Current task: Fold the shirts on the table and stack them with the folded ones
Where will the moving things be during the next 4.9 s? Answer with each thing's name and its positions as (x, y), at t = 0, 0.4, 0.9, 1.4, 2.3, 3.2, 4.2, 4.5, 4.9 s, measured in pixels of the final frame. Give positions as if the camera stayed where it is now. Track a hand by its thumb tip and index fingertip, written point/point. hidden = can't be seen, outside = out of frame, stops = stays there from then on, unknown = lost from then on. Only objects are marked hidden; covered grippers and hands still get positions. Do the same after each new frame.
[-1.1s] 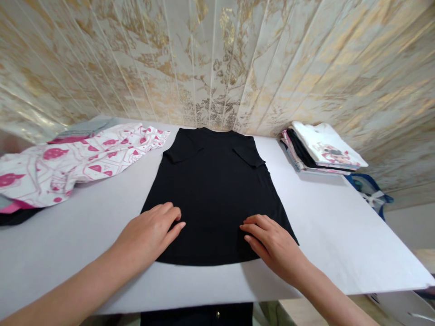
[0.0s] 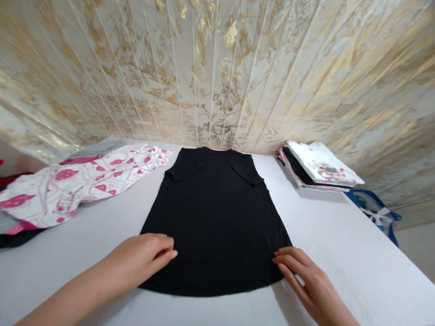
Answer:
black T-shirt with colorful print: (213, 206) (213, 206) (213, 206) (214, 205) (213, 201) (202, 199) (207, 199) (210, 199) (209, 202)
right hand: (280, 268)/(270, 263) (286, 242)/(279, 242) (271, 230)/(269, 213) (264, 180)/(266, 179) (255, 178)/(260, 182) (226, 171)/(229, 170) (229, 199)/(229, 186) (236, 215)/(233, 199) (231, 227)/(223, 214)

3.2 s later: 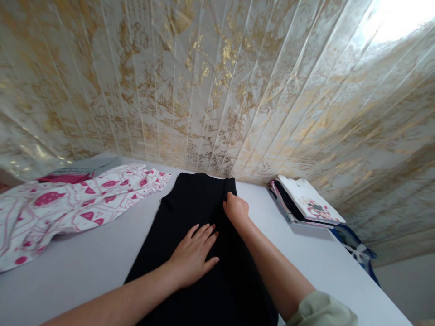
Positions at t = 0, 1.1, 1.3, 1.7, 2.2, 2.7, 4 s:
black T-shirt with colorful print: (204, 234) (206, 234) (208, 235) (208, 238) (208, 242) (206, 247) (205, 249)
left hand: (219, 260)/(220, 235) (223, 191)/(222, 195) (229, 188)/(225, 189) (225, 188)/(223, 190) (225, 190)/(223, 190) (229, 190)/(225, 189) (224, 203)/(228, 194)
right hand: (227, 201)/(229, 200) (230, 234)/(229, 219) (238, 253)/(233, 234) (235, 271)/(226, 253) outside/(217, 298) (238, 313)/(226, 310) outside

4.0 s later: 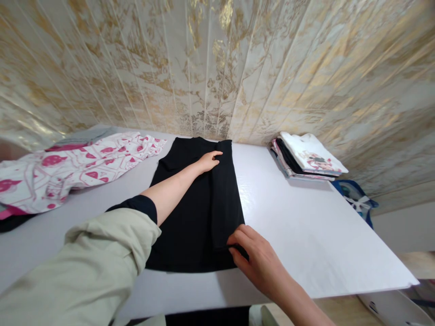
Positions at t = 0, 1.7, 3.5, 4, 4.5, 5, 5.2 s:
black T-shirt with colorful print: (197, 197) (193, 196) (212, 196) (207, 195) (209, 197) (209, 193) (209, 192)
left hand: (218, 162)/(223, 154) (164, 178)/(159, 171) unknown
right hand: (234, 249)/(227, 249) (159, 163)/(164, 155) (209, 161)/(208, 159) (213, 157)/(211, 157) (216, 166)/(211, 162) stops

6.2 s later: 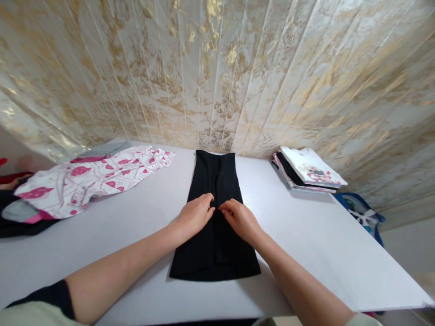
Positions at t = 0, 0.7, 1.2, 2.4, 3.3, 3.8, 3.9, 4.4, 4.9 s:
left hand: (212, 210)/(214, 205) (215, 208)/(214, 211) (206, 244)/(216, 228) (211, 275)/(216, 253) (217, 296)/(227, 282) (216, 286)/(225, 262) (216, 289)/(225, 264) (206, 192)/(208, 186) (209, 164)/(204, 158)
right hand: (224, 212)/(219, 211) (219, 218)/(220, 220) (225, 248)/(214, 242) (225, 264)/(220, 264) (237, 242)/(230, 243) (214, 222)/(208, 208) (213, 215)/(209, 201) (209, 197)/(209, 185) (209, 196)/(209, 184)

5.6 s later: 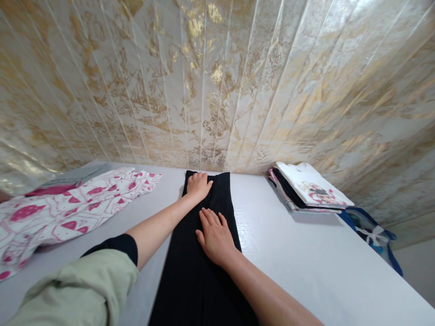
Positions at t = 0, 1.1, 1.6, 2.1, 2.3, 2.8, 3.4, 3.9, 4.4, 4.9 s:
black T-shirt with colorful print: (205, 235) (205, 235) (205, 235) (205, 235) (205, 235) (207, 249) (205, 255) (204, 263) (207, 232) (209, 228)
left hand: (211, 181)/(207, 176) (201, 195)/(202, 187) (211, 239)/(208, 216) (203, 301)/(206, 254) outside/(206, 297) outside outside (187, 259)/(186, 263) (197, 193)/(195, 189) (186, 190)/(185, 191)
right hand: (197, 230)/(198, 212) (202, 224)/(205, 207) (212, 220)/(210, 206) (215, 278)/(206, 250) outside/(202, 298) outside outside (232, 255)/(227, 252) (225, 196)/(226, 191) (229, 194)/(231, 199)

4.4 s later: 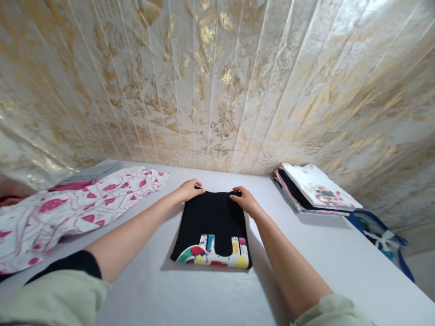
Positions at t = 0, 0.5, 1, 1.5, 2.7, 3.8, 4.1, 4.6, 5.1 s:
black T-shirt with colorful print: (213, 229) (215, 227) (213, 227) (214, 226) (213, 226) (213, 225) (212, 223) (214, 216) (228, 188)
left hand: (205, 191)/(203, 187) (195, 188)/(193, 189) (190, 188)/(188, 184) (191, 187)/(190, 181) (183, 191)/(187, 184) (188, 187)/(186, 182) (194, 188)/(190, 189) (194, 186)/(192, 185) (185, 199)/(193, 193)
right hand: (231, 195)/(233, 189) (235, 193)/(238, 198) (237, 194)/(238, 197) (237, 193)/(236, 185) (236, 197)/(238, 191) (237, 194)/(238, 190) (235, 193)/(237, 194) (237, 184)/(241, 185) (265, 204)/(264, 198)

